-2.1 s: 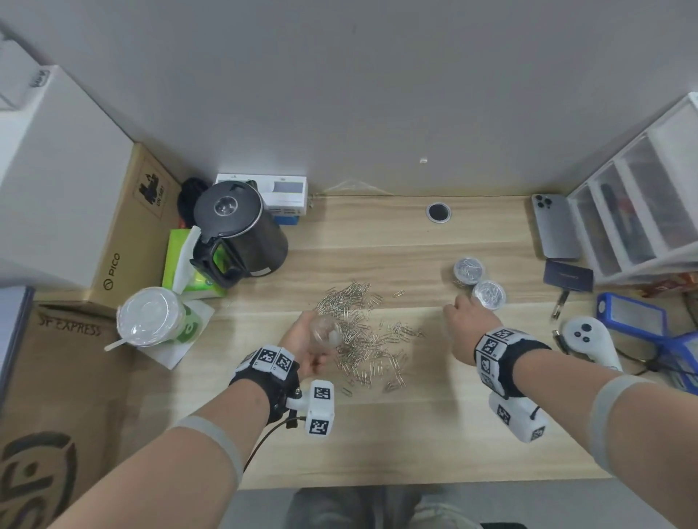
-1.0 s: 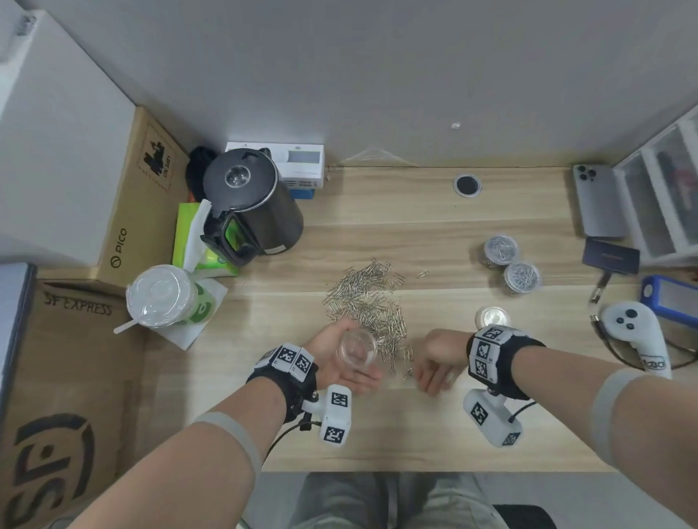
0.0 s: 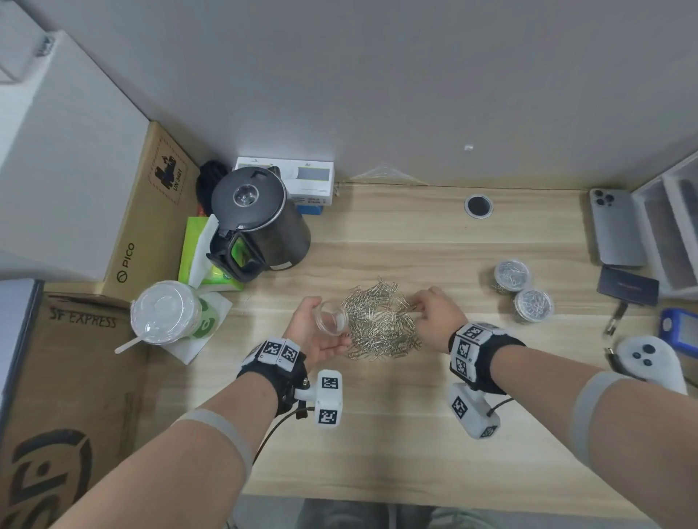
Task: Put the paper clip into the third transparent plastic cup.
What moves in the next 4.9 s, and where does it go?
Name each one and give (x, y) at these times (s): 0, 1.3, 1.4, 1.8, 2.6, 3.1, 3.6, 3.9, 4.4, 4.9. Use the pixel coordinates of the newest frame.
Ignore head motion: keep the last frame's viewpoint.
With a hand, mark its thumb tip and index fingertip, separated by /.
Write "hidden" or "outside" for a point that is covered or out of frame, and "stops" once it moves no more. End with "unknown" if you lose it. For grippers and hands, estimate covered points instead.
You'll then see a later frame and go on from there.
small transparent plastic cup: (332, 320) (328, 316) (333, 320) (325, 319) (359, 316) (347, 317) (358, 324) (358, 332) (357, 331) (345, 327)
bunch of silver paper clips: (381, 321) (376, 332) (380, 332) (379, 325) (381, 322) (384, 326) (384, 311) (367, 322) (363, 326) (389, 328)
left hand: (324, 302)/(348, 324) (323, 297)/(347, 323) (328, 299)/(350, 325) (319, 297)/(326, 308) (353, 299)/(380, 323) (336, 302)/(364, 325) (347, 304)/(367, 321) (355, 309)/(373, 332) (351, 314)/(368, 320) (336, 308)/(347, 312)
right hand: (423, 322)/(410, 307) (364, 312)/(342, 301) (372, 318)/(354, 303) (409, 366)/(397, 288) (378, 332)/(367, 308) (386, 328)/(375, 324) (373, 318)/(366, 315) (360, 330)/(351, 328) (363, 326)/(349, 323) (412, 341)/(412, 297)

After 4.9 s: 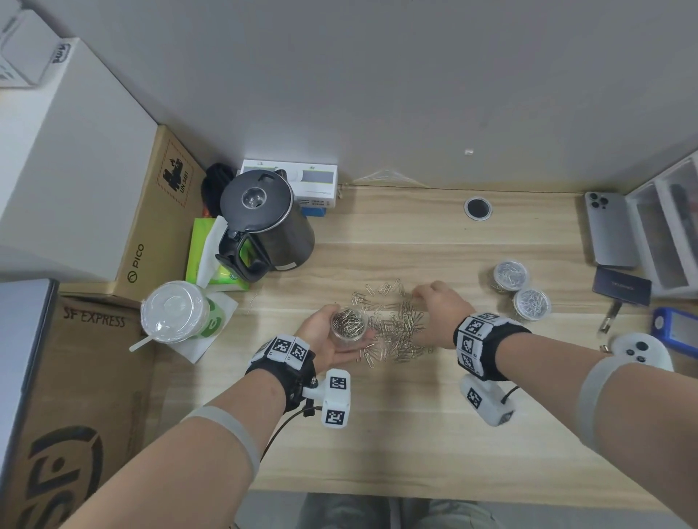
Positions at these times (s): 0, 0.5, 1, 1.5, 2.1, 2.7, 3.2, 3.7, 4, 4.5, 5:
small transparent plastic cup: (349, 326) (336, 331) (339, 333) (318, 339) (341, 342) (360, 337) (351, 337) (359, 333) (357, 338) (344, 340) (347, 355)
bunch of silver paper clips: (393, 327) (374, 326) (373, 333) (367, 350) (385, 332) (379, 336) (386, 329) (386, 312) (365, 329) (394, 329) (382, 336)
left hand: (341, 307)/(351, 312) (326, 313)/(350, 330) (332, 316)/(355, 332) (314, 325)/(334, 339) (337, 327)/(355, 340) (358, 321)/(377, 340) (344, 318)/(367, 338) (346, 304)/(366, 325) (351, 307)/(372, 322) (352, 315)/(355, 332) (357, 329)/(362, 345)
right hand: (414, 339)/(414, 297) (383, 333)/(378, 306) (373, 325)/(364, 302) (354, 337)/(335, 313) (406, 368)/(399, 302) (372, 349)/(358, 319) (386, 337)/(372, 331) (373, 319)/(369, 312) (361, 336)/(349, 328) (416, 301)/(410, 286) (393, 331)/(386, 316)

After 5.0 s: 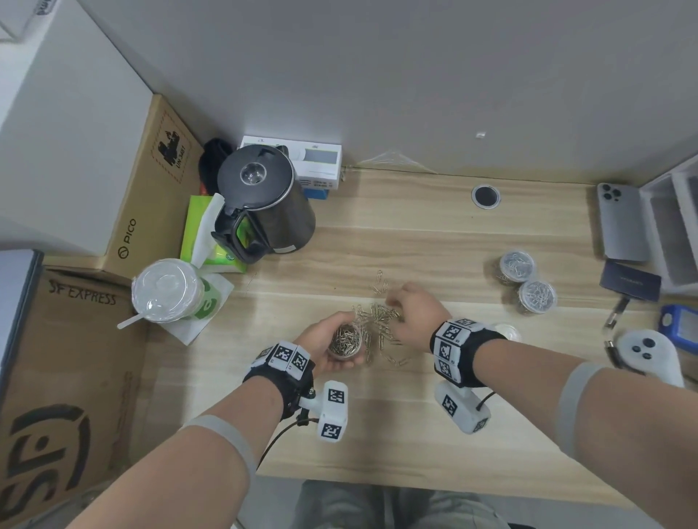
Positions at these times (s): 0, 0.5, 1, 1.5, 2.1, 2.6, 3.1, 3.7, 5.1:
small transparent plastic cup: (346, 341) (340, 340) (336, 323) (367, 339) (364, 350) (366, 340) (360, 330) (362, 335) (327, 327)
bunch of silver paper clips: (382, 324) (367, 328) (387, 331) (395, 327) (385, 337) (388, 331) (406, 316) (373, 323) (385, 336)
left hand: (357, 315)/(361, 333) (347, 313)/(355, 336) (346, 296)/(349, 312) (378, 315)/(380, 328) (375, 323)/(380, 343) (375, 315)/(384, 335) (367, 301)/(371, 326) (373, 305)/(377, 320) (351, 310)/(339, 313)
right hand: (393, 319)/(387, 303) (375, 326)/(368, 317) (453, 340)/(439, 312) (408, 340)/(402, 310) (380, 361)/(373, 318) (400, 337)/(381, 328) (399, 319)/(390, 315) (372, 325)/(355, 319) (385, 263)/(376, 237)

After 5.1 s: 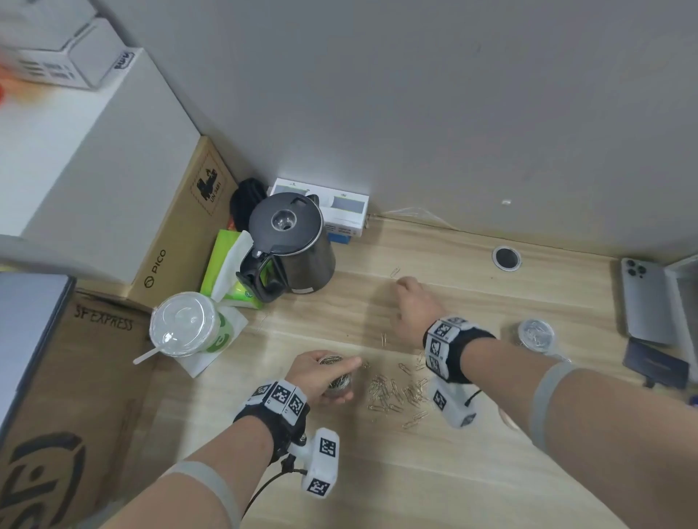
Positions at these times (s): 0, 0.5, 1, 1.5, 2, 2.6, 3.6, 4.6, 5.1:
small transparent plastic cup: (336, 376) (340, 378) (358, 390) (371, 404) (367, 413) (364, 411) (367, 409) (369, 394) (366, 392)
bunch of silver paper clips: (396, 393) (396, 393) (402, 391) (408, 394) (394, 389) (393, 392) (392, 392) (386, 385) (374, 399)
left hand: (363, 363)/(350, 362) (353, 344)/(351, 365) (376, 361)/(373, 380) (389, 378)/(384, 397) (386, 389)/(383, 399) (382, 385)/(378, 401) (383, 383)/(382, 397) (367, 352)/(378, 379) (379, 358)/(380, 369)
right hand: (401, 316)/(394, 288) (387, 348)/(377, 332) (416, 409)/(421, 349) (402, 413)/(399, 373) (394, 422)/(395, 372) (414, 405)/(401, 377) (388, 399)/(380, 387) (388, 389)/(377, 386) (399, 389)/(375, 384)

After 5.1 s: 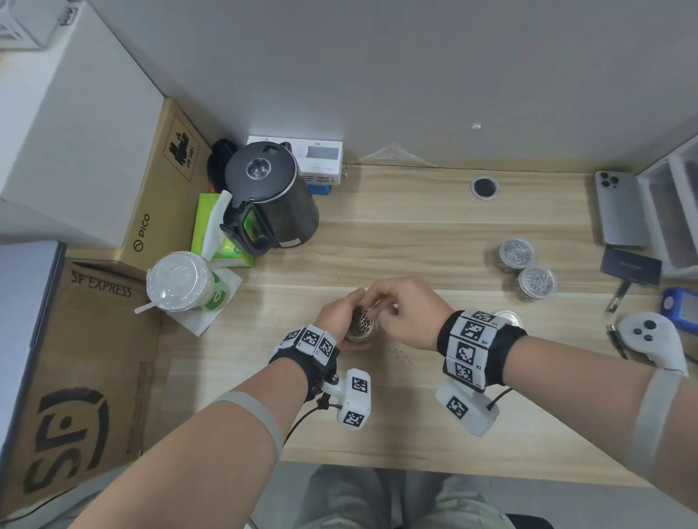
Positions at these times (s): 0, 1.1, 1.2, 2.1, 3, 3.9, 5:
small transparent plastic cup: (361, 325) (352, 343) (361, 348) (356, 339) (355, 330) (350, 352) (351, 352)
bunch of silver paper clips: (365, 321) (385, 328) (382, 324) (390, 327) (358, 322) (390, 331) (380, 330)
left hand: (369, 292)/(372, 304) (370, 322)/(364, 326) (378, 328)/(374, 333) (352, 296)/(365, 325) (361, 300)/(364, 313) (370, 331)/(364, 333) (371, 331)/(367, 342)
right hand: (387, 310)/(364, 309) (389, 363)/(388, 301) (382, 355)/(374, 306) (392, 332)/(384, 330) (374, 315)/(360, 314) (413, 347)/(397, 318) (371, 354)/(372, 313)

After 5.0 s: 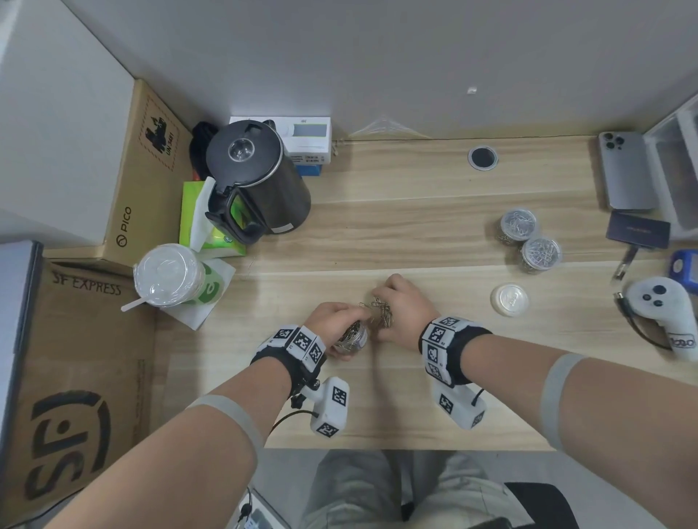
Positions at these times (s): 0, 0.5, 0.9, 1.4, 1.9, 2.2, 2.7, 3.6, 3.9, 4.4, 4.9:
small transparent plastic cup: (352, 337) (355, 338) (357, 337) (349, 323) (352, 322) (333, 326) (327, 330) (328, 323) (333, 322) (339, 321) (344, 323)
bunch of silver paper clips: (381, 313) (381, 314) (378, 313) (389, 298) (352, 316) (383, 315) (377, 310) (376, 311) (375, 311) (374, 311) (342, 316)
left hand: (372, 314)/(369, 326) (375, 316)/(373, 330) (374, 315)/(375, 324) (353, 280)/(361, 310) (347, 303)/(360, 309) (336, 311)/(342, 317) (328, 312)/(340, 327) (329, 306)/(340, 318) (336, 304)/(346, 315) (338, 302)/(348, 312) (348, 312)/(352, 310)
right hand: (373, 337)/(372, 296) (385, 322)/(373, 314) (387, 319)/(375, 317) (377, 298)/(373, 297) (354, 301)/(348, 294) (418, 314)/(402, 291) (393, 316)/(375, 301) (401, 307)/(386, 305) (401, 305)/(383, 299) (403, 312)/(386, 308) (351, 318)/(333, 307)

